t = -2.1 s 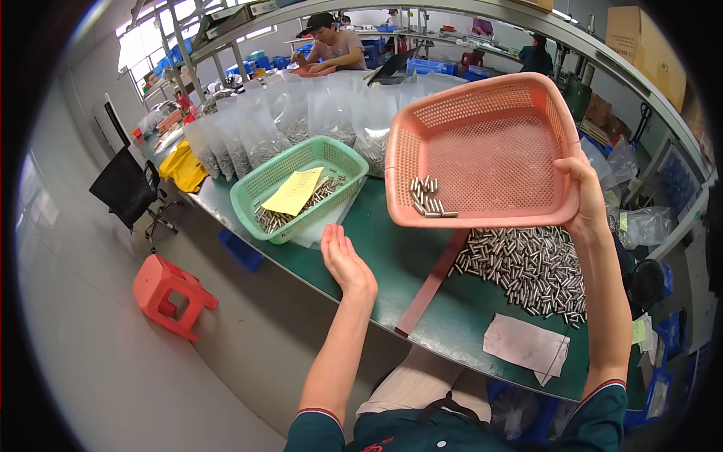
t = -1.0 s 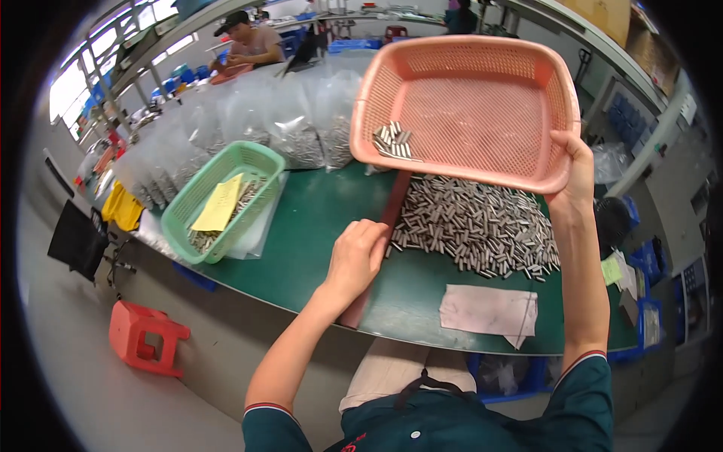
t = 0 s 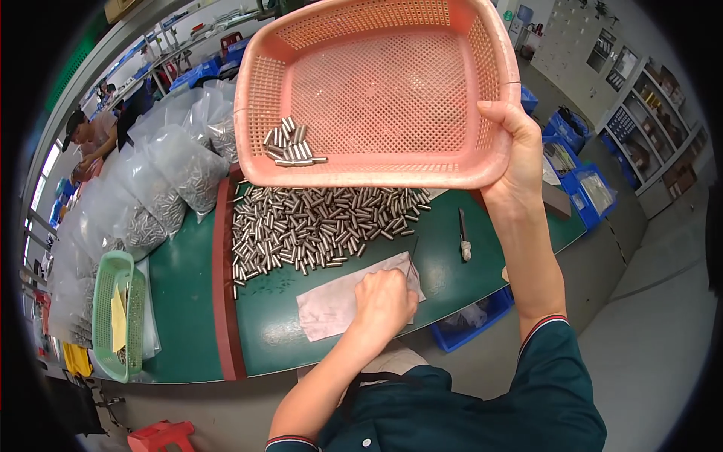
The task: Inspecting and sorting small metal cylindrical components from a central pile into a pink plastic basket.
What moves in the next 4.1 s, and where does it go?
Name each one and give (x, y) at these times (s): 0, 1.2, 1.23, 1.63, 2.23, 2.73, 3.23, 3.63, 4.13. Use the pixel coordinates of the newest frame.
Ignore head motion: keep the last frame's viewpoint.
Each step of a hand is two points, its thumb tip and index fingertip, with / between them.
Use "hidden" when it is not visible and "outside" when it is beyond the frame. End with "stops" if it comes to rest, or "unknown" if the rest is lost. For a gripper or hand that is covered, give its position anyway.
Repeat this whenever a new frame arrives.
pink plastic basket: (378, 94) (335, 105) (336, 106) (316, 121) (241, 165) (165, 213) (132, 256) (140, 233) (137, 238)
pale pink cloth: (356, 297) (184, 283) (194, 276) (200, 384) (184, 283) (222, 445) (194, 338) (189, 316) (186, 311)
small bunch of metal cylinders: (289, 144) (263, 159) (266, 160) (254, 183) (199, 233) (157, 273) (143, 297) stops
left hand: (404, 290)/(392, 291) (175, 253)/(169, 241) (187, 249)/(183, 239) (185, 381)/(185, 380) (174, 287)/(174, 286) (198, 435)/(192, 429) (186, 342)/(165, 332) (188, 318)/(165, 311) (202, 325)/(171, 311)
right hand: (478, 102)/(473, 68) (465, 113)/(458, 79) (461, 114)/(454, 81) (437, 117)/(428, 77) (333, 149)/(334, 91) (215, 213)/(211, 144) (177, 257)/(150, 198) (182, 234)/(169, 173) (181, 238)/(168, 171)

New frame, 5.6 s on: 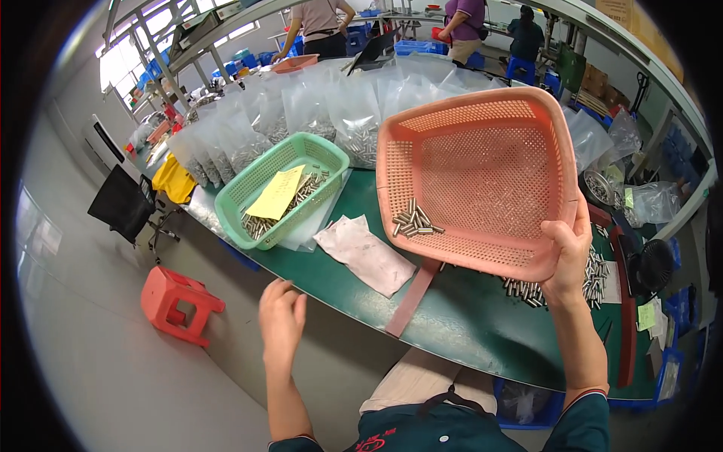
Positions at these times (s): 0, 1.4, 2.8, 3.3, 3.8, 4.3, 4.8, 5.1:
pink plastic basket: (479, 183) (427, 178) (527, 326) outside (485, 430) (457, 409) stops
small bunch of metal cylinders: (413, 220) (398, 221) hidden (395, 224) stops
left hand: (299, 300)/(295, 299) (406, 243)/(371, 209) (312, 280)/(353, 259) (488, 427)/(491, 379) (443, 402)/(449, 367) (431, 374)/(427, 338) (557, 282)/(557, 238) (545, 299)/(548, 271)
right hand: (547, 226)/(556, 176) (472, 246)/(479, 185) (576, 386)/(579, 351) outside outside/(527, 439) (506, 432)/(510, 405) (509, 426)/(512, 398) (512, 430)/(512, 400)

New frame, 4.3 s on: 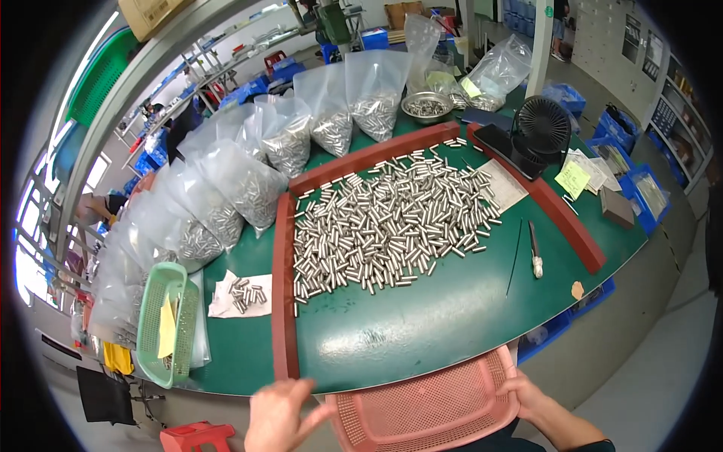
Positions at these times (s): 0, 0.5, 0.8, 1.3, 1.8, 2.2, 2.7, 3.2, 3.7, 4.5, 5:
pink plastic basket: (427, 405) (420, 405) (421, 406) (424, 404) (433, 398) (452, 399) (433, 400) (408, 407) (404, 410) (408, 408) (402, 407)
left hand: (333, 413)/(309, 384) (429, 230)/(401, 189) (426, 257)/(409, 229) (433, 353)/(426, 334) (445, 411)/(443, 399) (478, 364)/(491, 353) (396, 397)/(403, 384) (282, 418)/(282, 414) (406, 362)/(404, 344) (354, 408)/(349, 401) (328, 275)/(326, 270)
right hand: (494, 394)/(483, 364) (489, 390)/(475, 360) (493, 393)/(477, 361) (494, 395)/(480, 356) (501, 390)/(490, 349) (513, 386)/(498, 352) (507, 382)/(496, 334) (482, 391)/(470, 344) (474, 397)/(464, 348) stops

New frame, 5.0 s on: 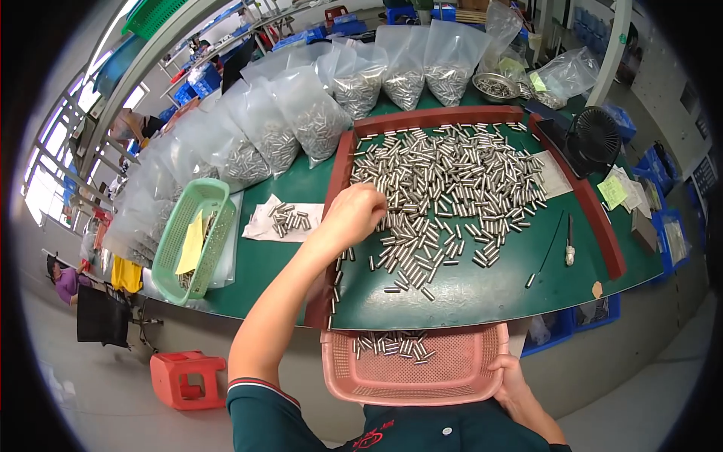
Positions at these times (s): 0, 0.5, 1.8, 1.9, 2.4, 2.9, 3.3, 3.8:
left hand: (378, 214)/(376, 209) (353, 234)/(351, 231) (486, 186)/(483, 150) (482, 191)/(478, 161) (441, 256)/(441, 242) (406, 344)/(415, 331) (417, 267)/(415, 248) (412, 208)/(400, 181)
right hand: (488, 368)/(486, 318) (487, 367)/(485, 315) (474, 368)/(467, 324) (475, 371)/(467, 326) (483, 379)/(486, 328) (489, 371)/(491, 319) stops

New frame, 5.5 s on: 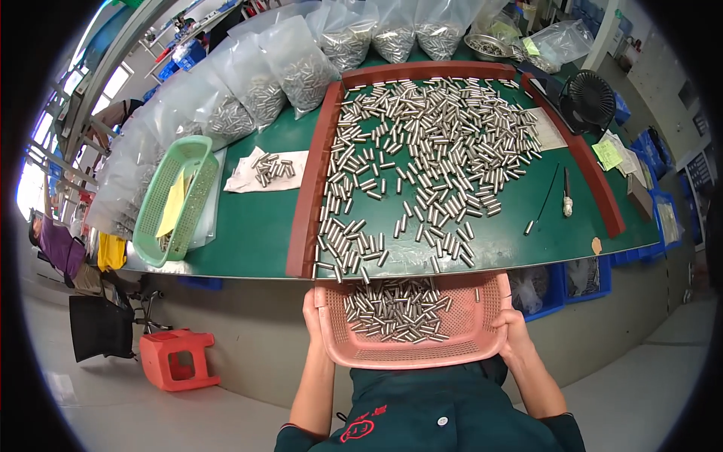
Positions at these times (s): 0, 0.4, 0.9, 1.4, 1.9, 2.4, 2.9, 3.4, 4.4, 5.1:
pink plastic basket: (411, 316) (406, 300) (408, 303) (383, 327) (404, 314) stops
flat metal tool with white taped handle: (566, 192) (566, 192) (566, 192) (566, 192) (566, 192) (569, 188) (553, 160) (547, 204) (553, 168) (523, 190)
thin black rod: (548, 192) (548, 192) (548, 192) (548, 192) (548, 192) (548, 192) (548, 192) (548, 192) (585, 182) (542, 178)
left hand: (310, 288)/(325, 291) (313, 281)/(325, 287) (306, 287)/(313, 281) (295, 303)/(299, 299) (233, 302)/(228, 297) (222, 284)/(212, 277) (371, 279)/(376, 268) (490, 273)/(503, 257) (489, 263)/(492, 232) (478, 251)/(473, 206)
right hand: (493, 326)/(485, 269) (480, 312)/(467, 273) (475, 316)/(465, 280) (453, 310)/(460, 314) (570, 227)/(574, 236) (568, 201)/(574, 205) (552, 172)/(560, 182) (548, 218)/(553, 220) (549, 178)/(556, 185) (519, 210)/(527, 211)

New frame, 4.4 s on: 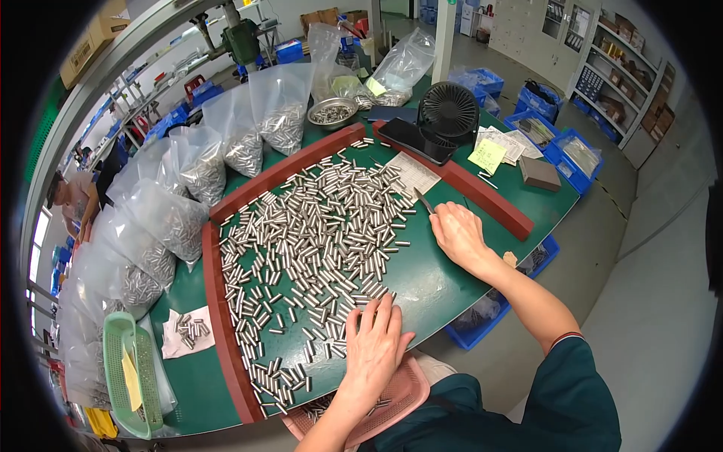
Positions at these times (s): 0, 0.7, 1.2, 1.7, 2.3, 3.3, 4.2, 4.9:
flat metal tool with white taped handle: (429, 209) (405, 254) (383, 312) (358, 367) (411, 256) (349, 316) (402, 236) (397, 178)
thin black rod: (467, 207) (409, 245) stops
left hand: (404, 334)/(392, 308) (389, 329)/(363, 296) (390, 334)/(353, 287) (360, 390)/(329, 356) (329, 396)/(278, 372) (355, 379)/(291, 340) (335, 417)/(320, 406) (334, 377)/(278, 341)
right hand: (431, 219)/(440, 221) (411, 271)/(420, 268) (403, 332)/(401, 324) (390, 382)/(388, 377) (418, 272)/(428, 272) (381, 333)/(377, 329) (411, 255)/(422, 256) (406, 188)/(407, 189)

